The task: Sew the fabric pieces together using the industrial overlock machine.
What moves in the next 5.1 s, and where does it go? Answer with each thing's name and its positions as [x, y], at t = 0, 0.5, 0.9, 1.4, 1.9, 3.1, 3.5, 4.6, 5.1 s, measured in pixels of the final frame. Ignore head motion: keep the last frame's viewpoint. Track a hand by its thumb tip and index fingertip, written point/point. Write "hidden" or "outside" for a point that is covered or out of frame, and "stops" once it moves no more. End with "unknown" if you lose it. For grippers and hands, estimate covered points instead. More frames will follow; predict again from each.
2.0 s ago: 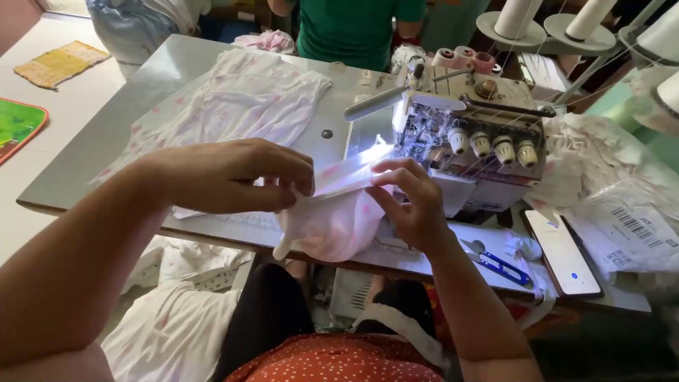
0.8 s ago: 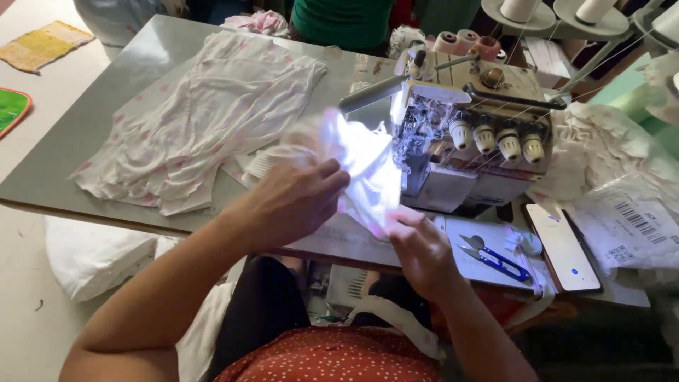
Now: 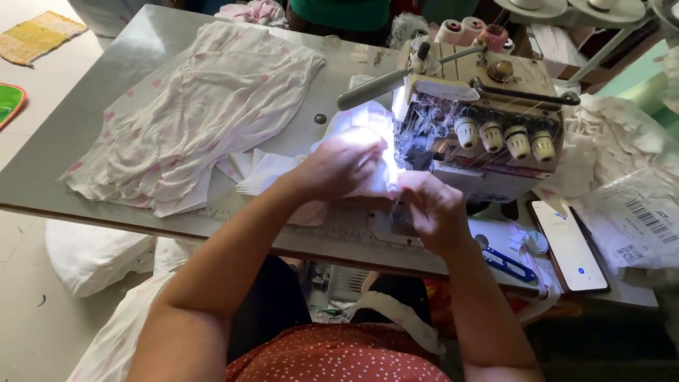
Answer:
left hand: [377, 163]/[378, 151] [342, 215]/[343, 219] [337, 204]/[329, 211] [329, 199]/[329, 191] [357, 220]/[345, 226] [374, 210]/[394, 199] [384, 203]/[384, 173] [325, 123]/[341, 107] [275, 196]/[248, 201]
right hand: [397, 190]/[394, 189] [388, 187]/[387, 182] [364, 201]/[368, 190] [370, 193]/[366, 188] [373, 209]/[368, 201] [401, 204]/[399, 202] [401, 180]/[399, 177] [401, 193]/[400, 183] [399, 190]/[400, 180]

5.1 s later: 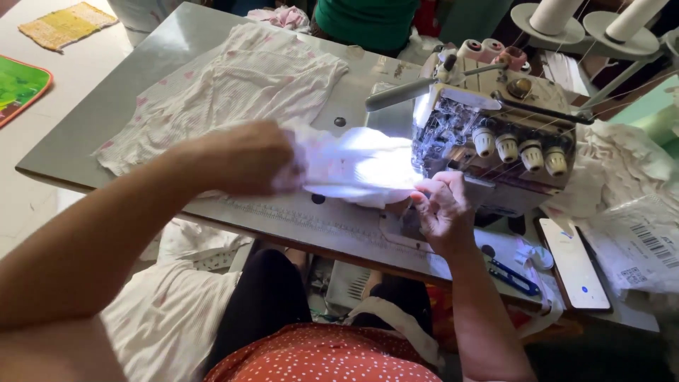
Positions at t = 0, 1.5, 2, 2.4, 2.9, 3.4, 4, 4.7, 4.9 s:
white ribbed garment with pink hearts: [339, 164] [334, 188] [331, 190] [329, 175] [336, 173] [337, 175] [319, 173] [327, 198] [326, 193]
left hand: [297, 189]/[272, 192] [325, 153]/[334, 153] [315, 187]/[320, 175] [305, 243]/[312, 246] [308, 240]/[318, 251] [315, 244]/[315, 258] [389, 199]/[387, 197] [385, 182]/[392, 182] [381, 176]/[386, 172]
right hand: [415, 195]/[416, 186] [394, 234]/[390, 232] [395, 220]/[393, 219] [385, 212]/[387, 208] [391, 192]/[394, 190] [387, 199]/[390, 183] [411, 221]/[406, 219] [418, 202]/[418, 200] [414, 194]/[419, 191]

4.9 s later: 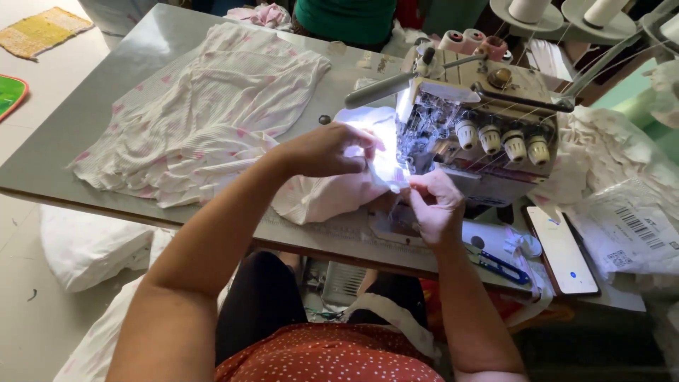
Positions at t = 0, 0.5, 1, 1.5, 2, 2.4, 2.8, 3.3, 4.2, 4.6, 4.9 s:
white ribbed garment with pink hearts: [313, 189] [316, 192] [306, 181] [301, 176] [295, 172] [285, 174] [318, 196] [309, 178] [305, 181] [302, 179] [290, 175]
left hand: [366, 168]/[371, 164] [386, 298]/[367, 296] [394, 220]/[397, 193] [399, 200]/[393, 188] [395, 199]/[402, 187] [368, 184]/[365, 183] [384, 315]/[411, 315] [353, 230]/[364, 227] [396, 219]/[410, 186] [395, 243]/[406, 206] [390, 195]/[394, 179]
right hand: [400, 185]/[405, 182] [397, 210]/[399, 206] [399, 239]/[391, 231] [404, 215]/[399, 208] [407, 202]/[397, 194] [403, 196]/[397, 185] [400, 195]/[395, 178] [389, 210]/[379, 201] [400, 249]/[396, 241] [401, 225]/[400, 219] [406, 194]/[402, 190]

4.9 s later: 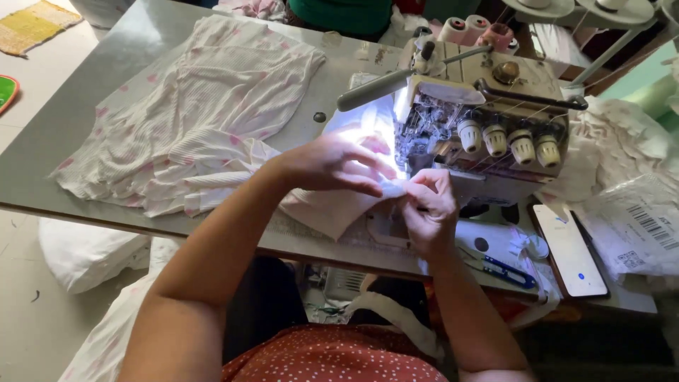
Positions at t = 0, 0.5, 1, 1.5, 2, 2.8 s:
white ribbed garment with pink hearts: [281, 175] [301, 181] [299, 182] [282, 168] [249, 163] [252, 158]
blue thread snips: [502, 270] [502, 270] [502, 270] [502, 270] [480, 265] [419, 169]
left hand: [385, 195]/[390, 177] [394, 263]/[391, 259] [387, 253]/[404, 239] [368, 179]/[393, 178] [323, 139]/[353, 124] [367, 124]/[367, 125]
right hand: [403, 191]/[398, 188] [395, 226]/[397, 222] [392, 247]/[390, 244] [397, 206]/[394, 204] [467, 275]/[470, 243] [414, 179]/[418, 147]

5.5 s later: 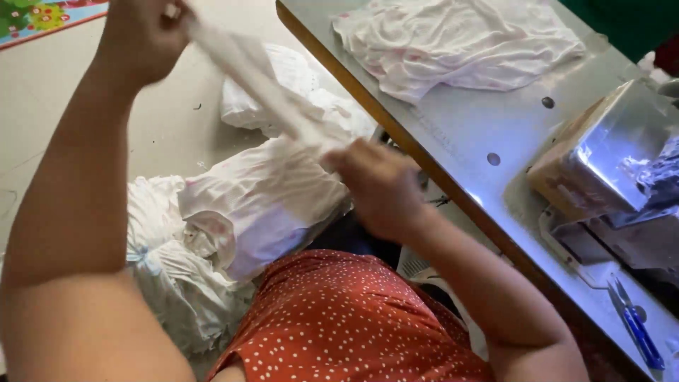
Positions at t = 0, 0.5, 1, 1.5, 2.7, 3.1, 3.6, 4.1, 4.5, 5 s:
white ribbed garment with pink hearts: [265, 90] [332, 142] stops
narrow white and pink fabric strip: hidden hidden [460, 308] [453, 301] [459, 280] [443, 263] [481, 252] [511, 243] [503, 243] [503, 243]
right hand: [336, 166]/[325, 164] [388, 249]/[379, 241] [478, 333]/[483, 316] [470, 323]/[478, 302] [525, 353]/[523, 345] outside [556, 276]/[564, 277] [538, 222]/[542, 219] [537, 224]/[532, 218] [544, 226]/[529, 219]

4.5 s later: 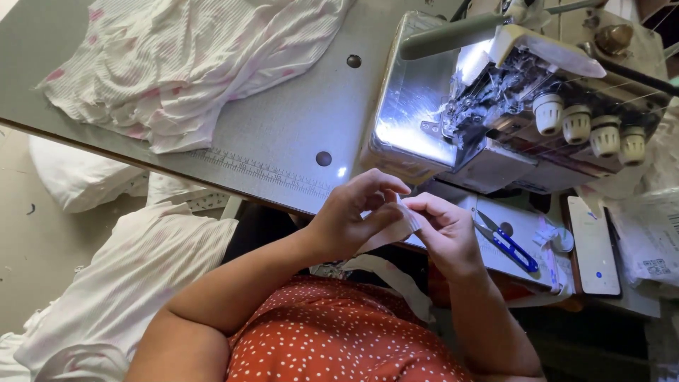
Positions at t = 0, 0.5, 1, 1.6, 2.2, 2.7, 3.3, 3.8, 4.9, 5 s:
narrow white and pink fabric strip: [393, 226] [392, 226] [393, 216] [399, 210] [422, 157] [448, 151] [458, 144] [459, 146] [437, 191] [449, 211]
left hand: [398, 209]/[405, 189] [401, 211]/[406, 186] [397, 219]/[397, 180] [395, 213]/[397, 214] [409, 148]/[416, 133] [425, 147]/[426, 150] [436, 144]/[436, 145] [439, 142]/[439, 144] [417, 219]/[426, 213] [422, 233]/[434, 221]
right hand: [403, 211]/[396, 207] [409, 213]/[394, 210] [417, 205]/[406, 202] [427, 190]/[420, 182] [467, 172]/[475, 170] [474, 165]/[472, 155] [482, 157]/[501, 145] [486, 156]/[506, 143] [437, 177]/[420, 179] [457, 169]/[444, 174]

